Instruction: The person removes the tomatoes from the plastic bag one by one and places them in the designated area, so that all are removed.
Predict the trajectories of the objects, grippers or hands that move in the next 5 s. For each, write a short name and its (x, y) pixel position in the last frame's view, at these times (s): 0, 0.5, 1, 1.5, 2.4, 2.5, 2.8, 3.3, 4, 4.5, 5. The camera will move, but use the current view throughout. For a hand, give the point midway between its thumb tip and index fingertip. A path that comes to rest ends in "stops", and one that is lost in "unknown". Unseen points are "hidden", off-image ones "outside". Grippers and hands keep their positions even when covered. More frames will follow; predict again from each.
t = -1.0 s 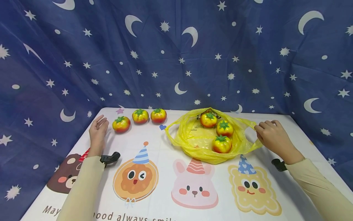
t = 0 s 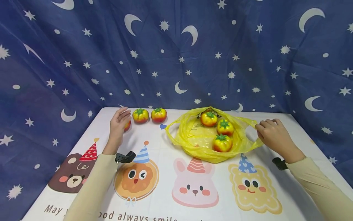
left hand: (128, 112) (144, 113) (159, 115) (177, 115) (199, 119) (201, 120) (208, 124) (215, 128) (220, 139) (220, 139) (217, 136)

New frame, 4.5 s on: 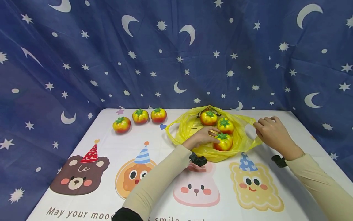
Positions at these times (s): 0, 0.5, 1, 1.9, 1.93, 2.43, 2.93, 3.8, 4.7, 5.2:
yellow-red toy tomato: (223, 142) (220, 141) (217, 139) (219, 142) (219, 142) (219, 140) (218, 139) (219, 140) (217, 140) (215, 138)
left hand: (220, 137) (217, 135) (213, 134) (216, 138) (216, 138) (216, 135) (214, 134) (217, 137) (215, 137) (213, 135)

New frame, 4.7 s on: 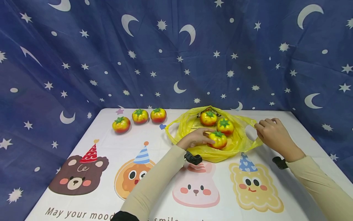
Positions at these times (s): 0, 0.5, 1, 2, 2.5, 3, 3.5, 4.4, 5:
yellow-red toy tomato: (217, 140) (215, 139) (214, 139) (213, 138) (211, 137) (211, 137) (211, 137) (211, 133) (209, 127)
left hand: (215, 137) (213, 136) (212, 136) (210, 137) (209, 135) (208, 135) (208, 134) (208, 130) (205, 125)

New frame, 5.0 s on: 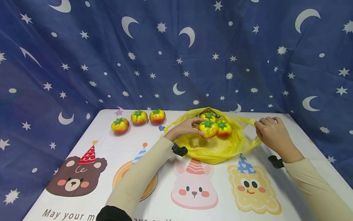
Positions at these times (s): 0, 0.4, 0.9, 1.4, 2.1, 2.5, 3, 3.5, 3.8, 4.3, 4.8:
yellow-red toy tomato: (208, 129) (207, 127) (199, 126) (192, 124) (185, 124) (179, 124) (170, 124) (162, 122) (158, 119) (155, 121) (151, 124)
left hand: (204, 127) (203, 126) (195, 125) (189, 124) (181, 124) (175, 124) (166, 123) (157, 122) (153, 120) (150, 121) (146, 123)

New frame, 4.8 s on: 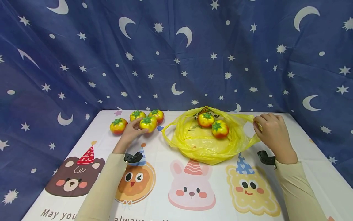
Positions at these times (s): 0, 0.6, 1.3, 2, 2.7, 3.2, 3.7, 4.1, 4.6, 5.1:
left hand: (144, 124) (140, 125) (140, 127) (140, 126) (138, 119) (151, 112) (173, 111) (185, 112) (197, 114) (207, 116)

